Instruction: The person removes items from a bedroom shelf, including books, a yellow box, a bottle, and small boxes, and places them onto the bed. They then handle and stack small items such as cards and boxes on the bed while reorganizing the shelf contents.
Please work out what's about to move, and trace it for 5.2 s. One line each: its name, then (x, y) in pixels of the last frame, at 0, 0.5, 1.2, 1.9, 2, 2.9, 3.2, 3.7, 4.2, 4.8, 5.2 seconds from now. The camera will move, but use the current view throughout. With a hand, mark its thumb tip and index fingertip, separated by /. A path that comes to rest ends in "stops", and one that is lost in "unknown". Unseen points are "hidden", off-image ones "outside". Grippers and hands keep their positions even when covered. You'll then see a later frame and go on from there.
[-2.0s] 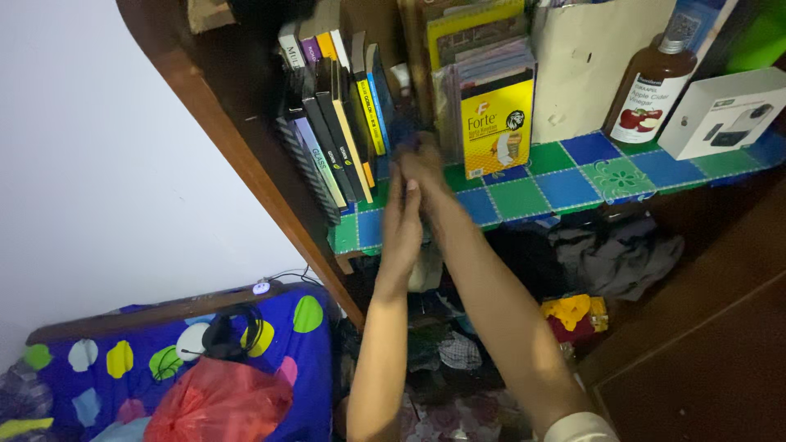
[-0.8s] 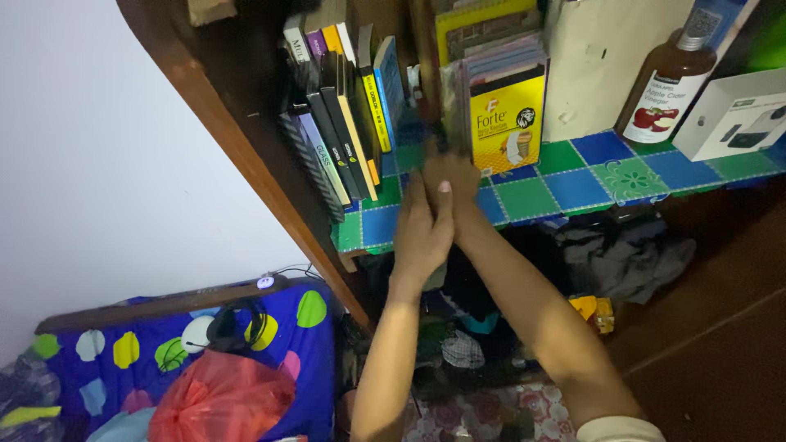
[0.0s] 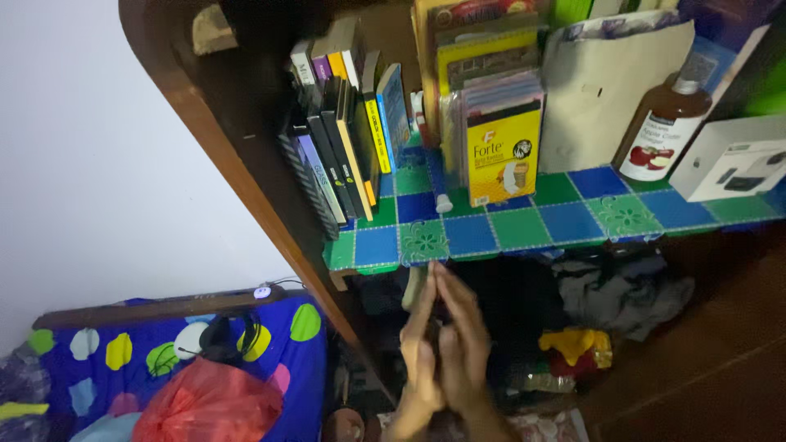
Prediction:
left hand: (423, 340)/(429, 278) (434, 305)/(428, 273) (440, 357)/(422, 315) outside outside outside outside outside outside outside outside
right hand: (444, 319)/(439, 279) (407, 225)/(417, 201) (427, 360)/(395, 314) outside outside outside outside outside outside outside outside

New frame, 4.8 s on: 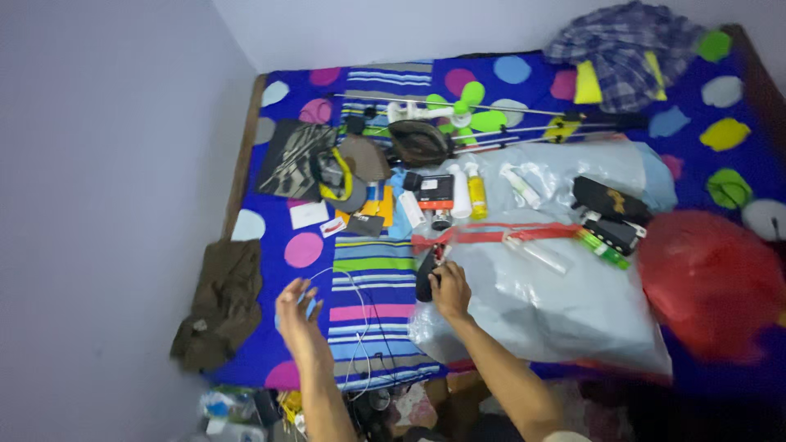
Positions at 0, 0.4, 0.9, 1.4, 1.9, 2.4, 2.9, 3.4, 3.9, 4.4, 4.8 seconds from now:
black pen holder with pens and ruler: (429, 274) (532, 302) outside hidden hidden hidden hidden hidden hidden hidden hidden
left hand: (290, 293)/(300, 282) (506, 347)/(499, 265) outside unknown
right hand: (429, 273)/(435, 270) (540, 341)/(547, 331) outside unknown

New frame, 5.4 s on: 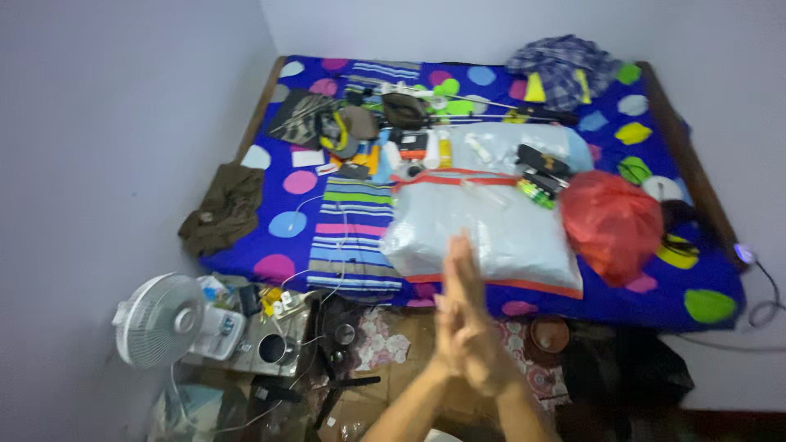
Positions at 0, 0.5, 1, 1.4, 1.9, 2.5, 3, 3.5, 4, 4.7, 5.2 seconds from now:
gray and yellow cap: (335, 133) (335, 133) (335, 133) (335, 133) (335, 133) (335, 133) (335, 133) (334, 136) (283, 149) (272, 170) (272, 170)
yellow-orange notebook: (365, 160) (365, 160) (365, 160) (365, 160) (365, 160) (365, 160) (365, 160) (365, 160) (365, 160) (365, 160) (333, 165)
orange Simpati card packet: hidden hidden hidden hidden hidden hidden hidden hidden (324, 100) (342, 145) (352, 171)
left hand: (450, 303)/(449, 240) (232, 285)/(231, 236) (316, 180)/(345, 184) (305, 175)/(340, 173) (265, 188)/(287, 192) (272, 181)/(291, 186) (281, 169)/(295, 173) (297, 166)/(302, 170) (307, 153)/(307, 153) (319, 189)/(315, 190) (325, 186)/(322, 184)
right hand: (470, 335)/(454, 258) (344, 362)/(320, 300) (411, 212)/(416, 217) (389, 204)/(410, 208) (359, 197)/(378, 202) (375, 172)/(378, 177) (358, 152)/(359, 151) (325, 163)/(329, 153) (284, 173)/(278, 152) (335, 157)/(367, 152) (343, 169)/(362, 170)

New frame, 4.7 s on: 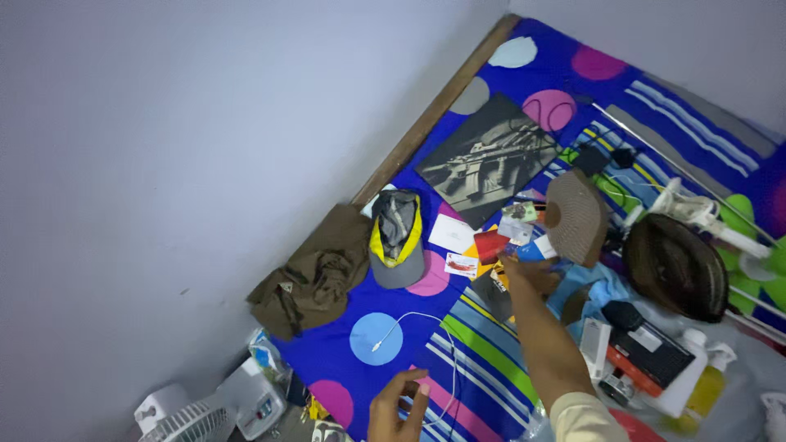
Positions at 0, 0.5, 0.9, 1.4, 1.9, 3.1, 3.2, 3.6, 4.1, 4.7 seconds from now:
yellow-orange notebook: (481, 254) (485, 272) (505, 351) outside outside outside outside outside hidden hidden
orange Simpati card packet: (509, 319) (505, 325) (539, 365) outside outside outside outside outside outside hidden
red card wallet: (490, 246) (490, 246) (510, 323) (517, 339) (517, 339) (517, 339) (517, 339) (517, 339) hidden hidden
left hand: (425, 385)/(422, 372) (431, 424)/(429, 403) outside outside outside outside outside outside unknown
right hand: (499, 246)/(554, 257) (494, 302)/(526, 300) (534, 361)/(545, 359) (594, 437)/(624, 433) outside outside outside outside unknown

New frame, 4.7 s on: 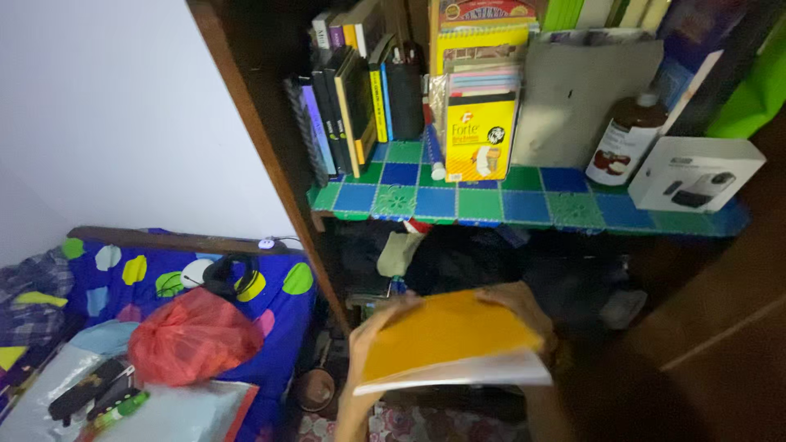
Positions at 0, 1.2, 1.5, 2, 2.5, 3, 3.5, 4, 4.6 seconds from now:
yellow-orange notebook: (450, 340) (362, 112) (406, 63) (423, 23) (422, 28) (502, 15) (504, 15) (504, 15) hidden
left hand: (416, 345)/(407, 305) (387, 197)/(377, 191) (408, 140)/(403, 120) (416, 90)/(415, 93) (415, 82)/(415, 73) (456, 101)/(450, 56) (446, 107)/(449, 93) (447, 117)/(447, 114) (479, 177)/(448, 111)
right hand: (479, 322)/(488, 290) (463, 73)/(479, 28) (477, 67)/(489, 37) (460, 77)/(486, 33) (462, 66)/(489, 34) (469, 54)/(486, 27) (476, 54)/(479, 46) (478, 52)/(480, 45) (469, 57)/(480, 61)

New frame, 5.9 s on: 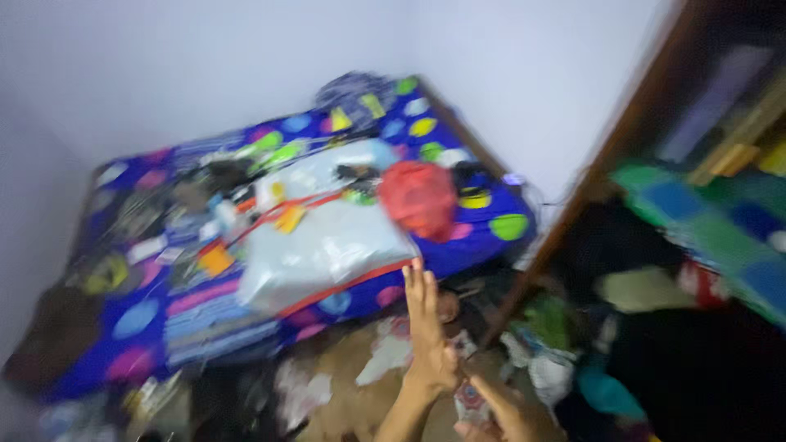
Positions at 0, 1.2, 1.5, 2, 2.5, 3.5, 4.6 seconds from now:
white and blue bank booklet: hidden (206, 230) (206, 230) (206, 230) (214, 235) (137, 243) (122, 286)
left hand: (454, 341)/(424, 271) (99, 327)/(57, 324) (95, 285)/(61, 280) (49, 244)/(86, 240) (89, 307)/(113, 312) (131, 271)/(120, 266) (68, 318)/(107, 273)
right hand: (466, 420)/(470, 367) (180, 331)/(169, 286) (196, 284)/(187, 255) (214, 240)/(221, 237) (200, 243)/(213, 241) (164, 225)/(157, 214) (167, 294)/(160, 263)

